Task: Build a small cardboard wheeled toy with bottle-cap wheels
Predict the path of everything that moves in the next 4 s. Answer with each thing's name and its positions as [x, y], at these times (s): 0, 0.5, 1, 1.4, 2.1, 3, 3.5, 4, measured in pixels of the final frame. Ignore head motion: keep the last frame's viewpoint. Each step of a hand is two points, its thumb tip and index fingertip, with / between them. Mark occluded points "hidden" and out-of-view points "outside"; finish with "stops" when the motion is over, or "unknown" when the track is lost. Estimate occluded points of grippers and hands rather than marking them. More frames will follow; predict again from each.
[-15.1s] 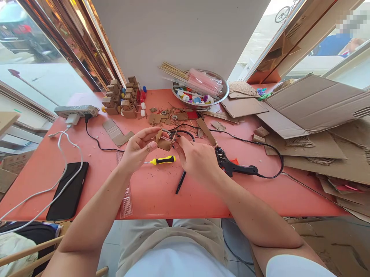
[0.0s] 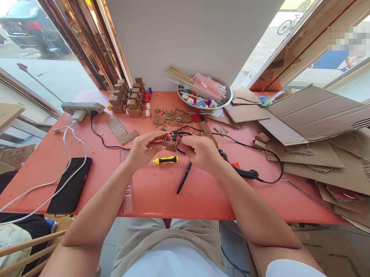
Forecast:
pink plastic straw: hidden hidden hidden hidden hidden hidden [173, 136] [167, 142]
left hand: [167, 146]/[170, 136] [166, 144]/[167, 133] [165, 144]/[167, 134] [166, 144]/[168, 135] [173, 150]/[175, 141] [171, 148]/[172, 138] [163, 139]/[162, 128] [174, 151]/[168, 139]
right hand: [179, 145]/[186, 152] [180, 143]/[189, 148] [179, 145]/[181, 151] [184, 140]/[178, 141] [174, 144]/[169, 152] [172, 144]/[168, 143] [180, 137]/[180, 138] [176, 142]/[173, 146]

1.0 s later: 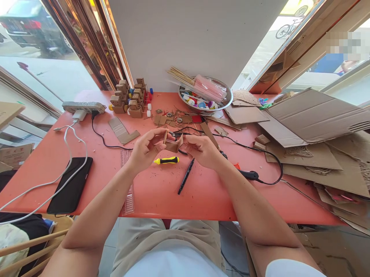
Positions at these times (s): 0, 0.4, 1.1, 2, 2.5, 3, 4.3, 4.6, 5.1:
small folded cardboard chassis: [172, 144] [173, 140] [174, 146] [171, 144] [170, 138] [166, 143] [166, 147] [166, 148] [167, 150]
pink plastic straw: hidden hidden hidden hidden [175, 136] [168, 143] [169, 147] stops
left hand: [167, 144]/[169, 134] [168, 145]/[170, 135] [175, 151]/[177, 142] [173, 149]/[174, 138] [165, 140]/[164, 128] [176, 152]/[170, 140] [159, 151]/[164, 144] [159, 153]/[166, 143] [163, 147]/[165, 150]
right hand: [180, 146]/[182, 151] [185, 141]/[179, 141] [175, 145]/[171, 152] [174, 145]/[170, 143] [182, 138]/[181, 139] [177, 143]/[175, 147] [175, 146]/[173, 154] [173, 148]/[168, 145] [164, 149]/[167, 147]

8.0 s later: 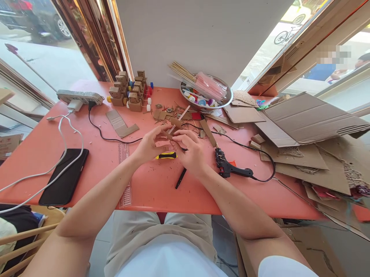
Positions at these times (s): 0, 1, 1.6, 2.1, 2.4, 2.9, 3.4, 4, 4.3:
small folded cardboard chassis: [169, 131] [172, 137] [165, 124] [154, 116] [148, 113] [156, 119] [158, 121] stops
pink plastic straw: [180, 119] [185, 128] [180, 121] [170, 111] [164, 107] [175, 112] [175, 117] [159, 122] [158, 121]
black-handled scissors: hidden hidden [178, 136] [180, 129] [178, 134] [178, 137] [176, 140] [176, 142] [176, 144]
left hand: [175, 147]/[174, 129] [180, 150]/[175, 140] [167, 132]/[160, 124] [154, 121]/[153, 116] [150, 118]/[146, 111] [161, 125]/[156, 120] [163, 127]/[158, 123] stops
right hand: [170, 139]/[166, 142] [178, 135]/[179, 141] [173, 136]/[175, 140] [183, 137]/[181, 136] [165, 146]/[175, 144] [160, 139]/[171, 148] [157, 137]/[171, 151] [157, 136]/[172, 152] [156, 136]/[168, 153]

